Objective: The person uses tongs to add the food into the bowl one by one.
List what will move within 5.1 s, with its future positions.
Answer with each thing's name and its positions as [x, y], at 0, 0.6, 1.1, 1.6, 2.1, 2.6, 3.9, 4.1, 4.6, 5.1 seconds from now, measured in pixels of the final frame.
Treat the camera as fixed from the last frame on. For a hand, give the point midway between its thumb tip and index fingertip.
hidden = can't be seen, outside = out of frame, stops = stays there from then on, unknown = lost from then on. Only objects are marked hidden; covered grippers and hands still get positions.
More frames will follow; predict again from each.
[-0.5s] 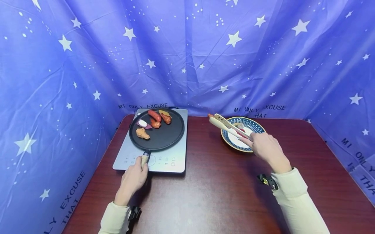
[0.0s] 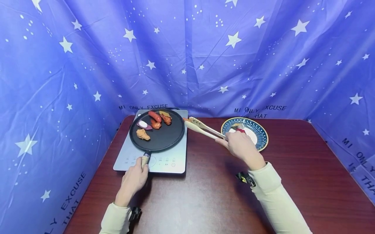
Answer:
cream-tipped metal tongs: [207, 131] [190, 136] [184, 139] [180, 138] [176, 138] [173, 137] [182, 132] [181, 131] [182, 129] [181, 127]
small orange-brown food piece: [186, 120] [169, 128] [164, 132] [160, 132] [157, 132] [155, 131] [165, 124] stops
right hand: [228, 143] [210, 146] [203, 148] [198, 148] [193, 146] [190, 146] [197, 140] [196, 139] stops

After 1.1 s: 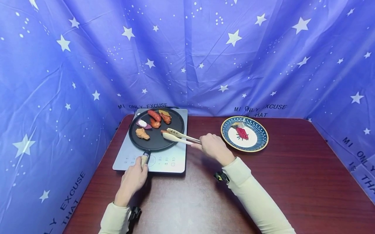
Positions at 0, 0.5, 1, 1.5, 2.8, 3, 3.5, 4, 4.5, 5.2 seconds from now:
cream-tipped metal tongs: [184, 138] [179, 138] [176, 138] [173, 137] [181, 131] [181, 130] [181, 128] [181, 126] [203, 127] [234, 134]
small orange-brown food piece: [163, 132] [159, 132] [157, 131] [154, 131] [165, 123] stops
right hand: [202, 148] [198, 147] [193, 146] [190, 145] [197, 139] [196, 138] [196, 137] [197, 136] [220, 137] [253, 148]

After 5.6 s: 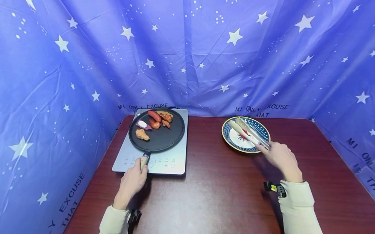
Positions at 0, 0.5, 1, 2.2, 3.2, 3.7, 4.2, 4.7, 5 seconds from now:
cream-tipped metal tongs: [251, 135] [255, 138] [257, 141] [257, 141] [256, 138] [248, 137] [238, 135] [224, 133] [213, 133]
red meat slice: [244, 133] [244, 133] [244, 133] [240, 131] [235, 127] [227, 125] [216, 123] [204, 121] [189, 123]
right hand: [268, 150] [275, 151] [273, 153] [273, 155] [273, 153] [268, 152] [259, 149] [244, 147] [233, 146]

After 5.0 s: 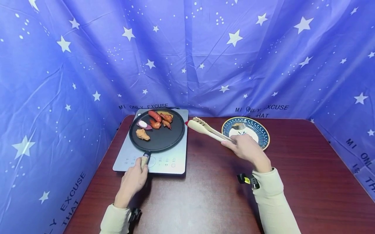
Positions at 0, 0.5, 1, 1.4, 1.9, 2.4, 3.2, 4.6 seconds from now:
cream-tipped metal tongs: [213, 133] [196, 135] [189, 136] [183, 139] [180, 140] [176, 138] [167, 133] [163, 131]
red meat slice: [190, 123] [173, 128] [166, 130] [163, 134] [160, 136] [158, 134] [150, 128] [149, 129]
right hand: [233, 146] [217, 147] [209, 148] [202, 149] [199, 149] [195, 148] [186, 144] [180, 142]

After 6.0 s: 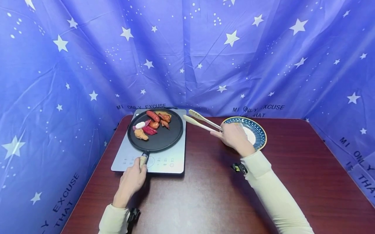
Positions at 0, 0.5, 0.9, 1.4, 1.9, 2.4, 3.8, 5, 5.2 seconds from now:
cream-tipped metal tongs: [204, 123] [227, 124] [244, 123] [252, 125] [254, 129] [253, 133] [249, 137] [253, 137] [253, 137]
right hand: [223, 135] [244, 136] [259, 137] [267, 136] [269, 140] [271, 145] [268, 147] [271, 150] [272, 150]

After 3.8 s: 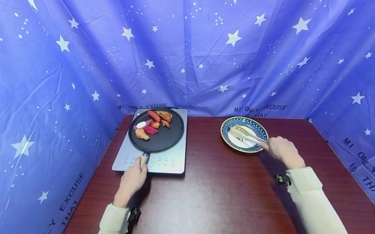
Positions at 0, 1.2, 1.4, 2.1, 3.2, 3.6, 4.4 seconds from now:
cream-tipped metal tongs: [251, 137] [255, 137] [254, 137] [253, 135] [214, 129] [204, 130] [192, 135]
gray-brown fish piece: [234, 129] [235, 125] [234, 124] [233, 122] [193, 118] [182, 121] [171, 129]
right hand: [269, 147] [273, 151] [273, 150] [274, 150] [237, 142] [226, 142] [211, 144]

